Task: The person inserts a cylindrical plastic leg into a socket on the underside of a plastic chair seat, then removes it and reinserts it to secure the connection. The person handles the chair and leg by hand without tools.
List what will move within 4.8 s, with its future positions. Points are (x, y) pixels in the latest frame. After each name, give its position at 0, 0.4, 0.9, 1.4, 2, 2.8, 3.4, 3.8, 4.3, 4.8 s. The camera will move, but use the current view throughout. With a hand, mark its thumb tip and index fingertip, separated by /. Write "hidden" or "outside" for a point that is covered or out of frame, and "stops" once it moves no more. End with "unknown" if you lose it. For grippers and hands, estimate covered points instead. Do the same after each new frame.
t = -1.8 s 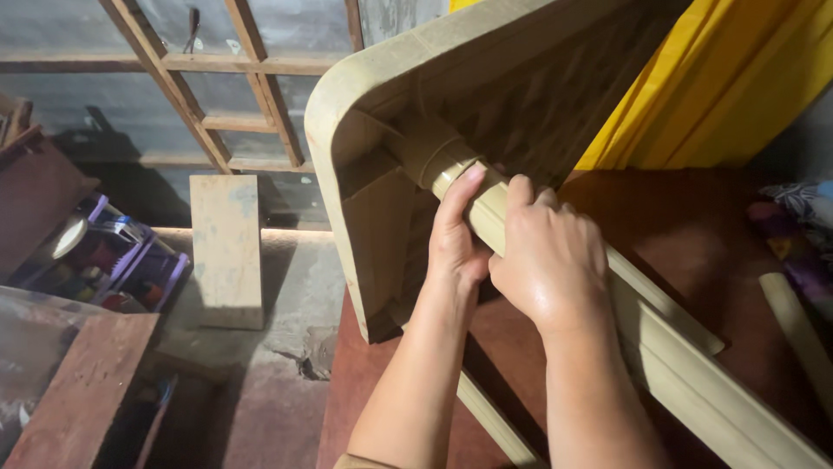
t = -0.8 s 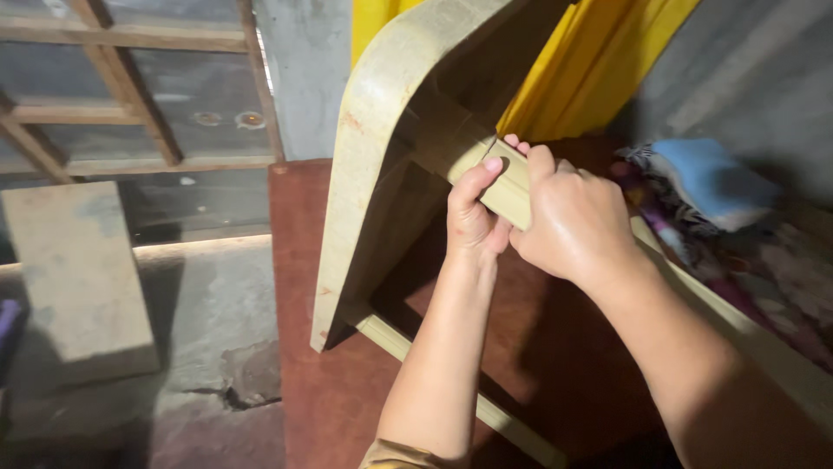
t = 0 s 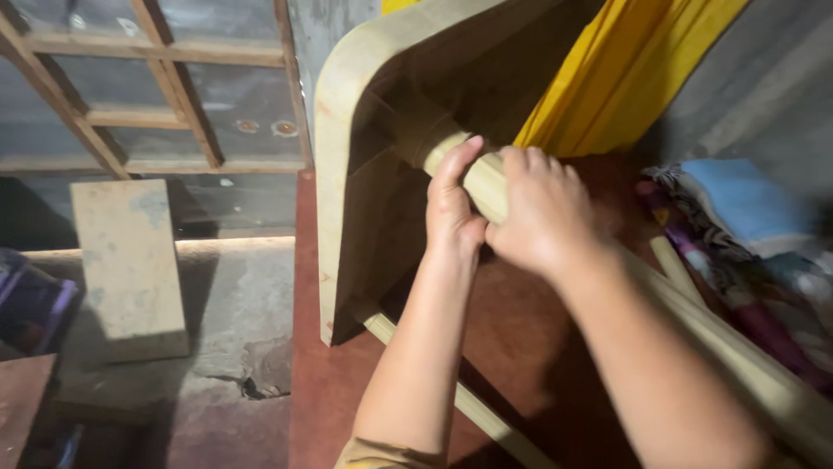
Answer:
beige plastic leg: (638, 280) (639, 289) (674, 286) (665, 276) (686, 274) (662, 272) (662, 269) (647, 262) (657, 266) (616, 260)
left hand: (475, 139)/(477, 139) (480, 137)/(485, 139) (532, 207)/(562, 149) (536, 160)/(553, 129) (542, 177)/(569, 141) (524, 185)/(557, 151) (523, 178)/(547, 154) (553, 172)/(575, 135) (528, 183)/(542, 159) (515, 187)/(531, 150)
right hand: (487, 221)/(505, 148) (518, 326)/(539, 258) (569, 253)/(601, 193) (521, 348)/(522, 307) (575, 225)/(590, 163) (572, 213)/(576, 181) (577, 211)/(584, 165) (561, 212)/(564, 192) (559, 219)/(559, 192) (536, 231)/(554, 192)

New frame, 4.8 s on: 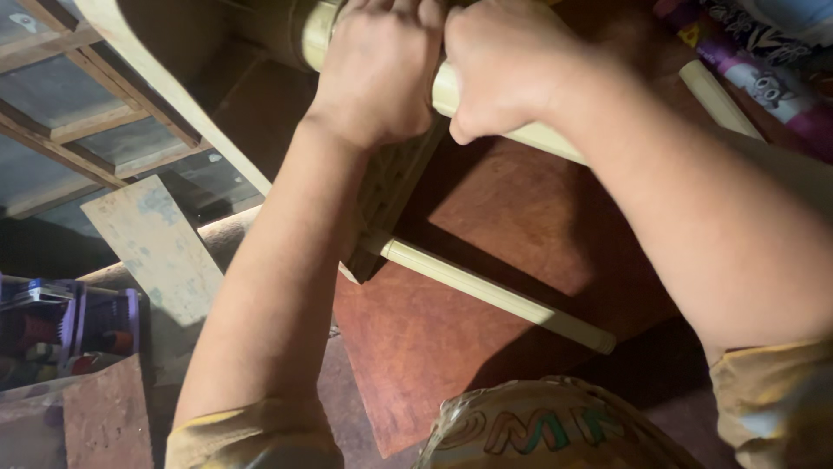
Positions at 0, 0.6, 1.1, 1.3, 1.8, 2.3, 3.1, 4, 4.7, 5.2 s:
beige plastic leg: (573, 137) (626, 134) (619, 114) (626, 111) (627, 114) (638, 106) (659, 142) (688, 151) (707, 184) (682, 175)
beige plastic table: (280, 78) (280, 78) (280, 78) (280, 78) (317, 50) (319, 17) stops
left hand: (426, 82)/(427, 24) (443, 72)/outside (424, 77)/(432, 28) (421, 111)/outside outside (400, 80)/outside (444, 67)/(453, 21) (419, 83)/(435, 26) (463, 90)/(476, 16) (453, 89)/(461, 40)
right hand: (466, 131)/(476, 72) (472, 103)/(466, 26) (491, 94)/(474, 47) (486, 101)/(474, 58) (511, 105)/(489, 47) (495, 94)/(473, 6) (525, 114)/(501, 45) (520, 124)/(495, 67) (524, 129)/(504, 54) (509, 119)/(499, 76)

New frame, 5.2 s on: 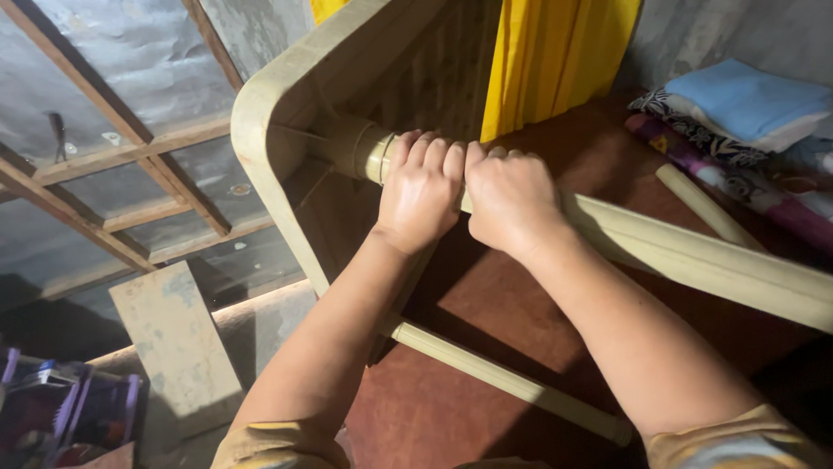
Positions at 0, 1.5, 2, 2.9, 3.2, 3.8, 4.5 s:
beige plastic leg: (612, 232) (606, 245) (614, 251) (631, 266) (632, 266) (633, 253) (631, 255)
left hand: (453, 176)/(457, 146) (441, 189)/(451, 152) (427, 227)/(359, 193) (384, 161)/(403, 145) (388, 149)/(402, 144) (383, 159)/(402, 146) (371, 146)/(384, 138)
right hand: (492, 197)/(483, 169) (456, 220)/(465, 153) (460, 217)/(456, 148) (453, 210)/(441, 170) (451, 222)/(442, 171) (458, 202)/(440, 159) (457, 201)/(442, 166)

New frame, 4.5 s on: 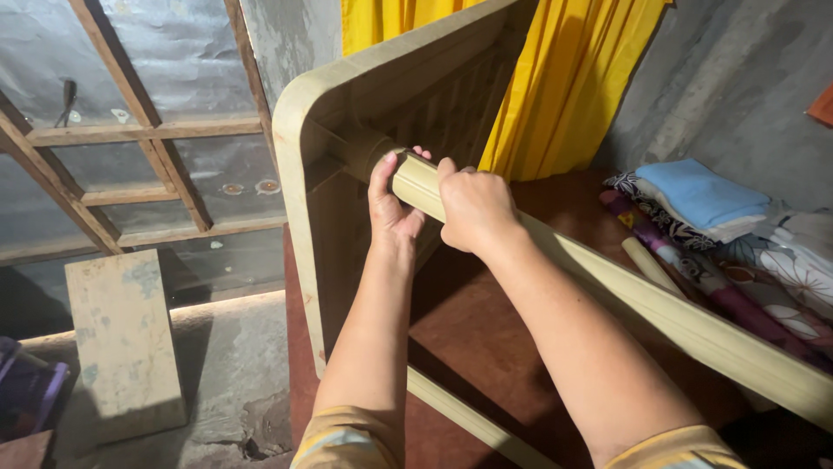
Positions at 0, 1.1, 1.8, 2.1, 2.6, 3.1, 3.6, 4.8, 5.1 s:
beige plastic leg: (605, 284) (608, 281) (608, 283) (603, 295) (607, 295) (591, 288) (583, 284) (642, 312) (642, 306)
left hand: (392, 155)/(404, 151) (399, 146)/(403, 151) (404, 170)/(427, 161) (408, 180)/(430, 160) (408, 182)/(415, 162) (405, 181)/(413, 164) (408, 176)/(420, 164) (405, 180)/(428, 159) (400, 188)/(422, 160)
right hand: (461, 217)/(453, 183) (462, 228)/(458, 184) (454, 225)/(456, 178) (447, 213)/(449, 176) (446, 225)/(451, 177) (445, 225)/(446, 185) (442, 230)/(443, 177) (494, 244)/(478, 182) (442, 210)/(446, 180)

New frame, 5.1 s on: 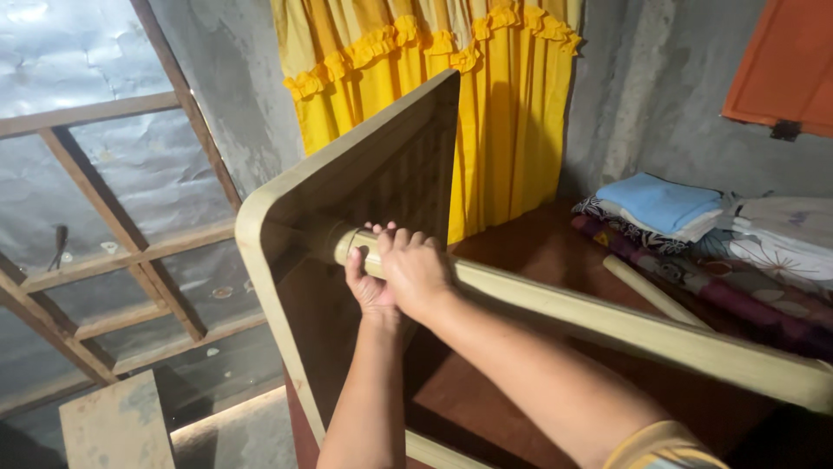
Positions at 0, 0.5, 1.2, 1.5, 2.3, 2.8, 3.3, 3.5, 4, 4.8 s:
beige plastic leg: (586, 313) (576, 318) (571, 317) (569, 319) (566, 314) (563, 312) (556, 316) (551, 311) stops
left hand: (356, 251)/(373, 224) (357, 243)/(375, 230) (360, 236)/(370, 231) (364, 235)/(370, 232) (366, 233)/(370, 231) (352, 245)/(370, 223) (355, 238)/(372, 229) (355, 237)/(371, 230) (355, 234)/(369, 228) (363, 221)/(369, 220)
right hand: (397, 263)/(395, 236) (395, 271)/(387, 227) (401, 280)/(393, 239) (407, 280)/(396, 242) (402, 282)/(398, 240) (404, 259)/(400, 229) (402, 271)/(396, 239) stops

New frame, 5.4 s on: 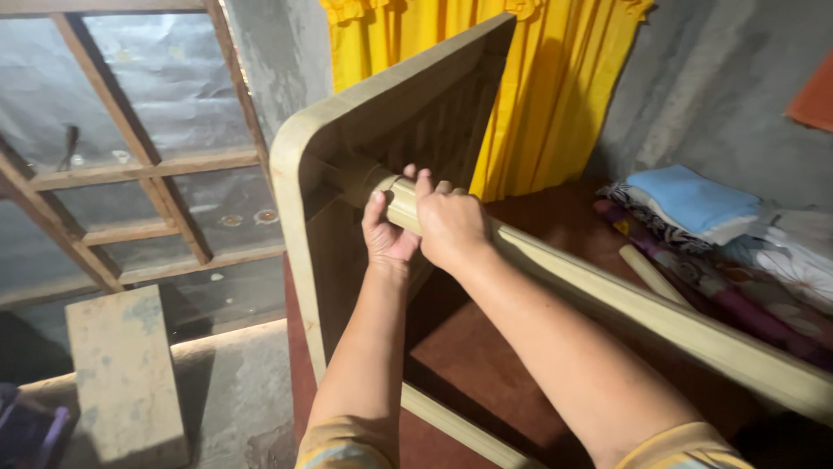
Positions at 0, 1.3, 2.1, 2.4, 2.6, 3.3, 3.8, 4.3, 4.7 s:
left hand: (378, 192)/(403, 174) (384, 179)/(395, 176) (389, 176)/(398, 179) (380, 176)/(400, 178) (390, 194)/(411, 181) (415, 200)/(419, 187) (414, 199)/(417, 188) (417, 196)/(421, 188) (421, 189)/(425, 189)
right hand: (432, 230)/(429, 184) (430, 230)/(428, 195) (432, 239)/(438, 198) (471, 233)/(463, 198) (467, 226)/(461, 201) (460, 239)/(455, 204) (457, 242)/(453, 205) (459, 245)/(453, 205) (459, 252)/(456, 206)

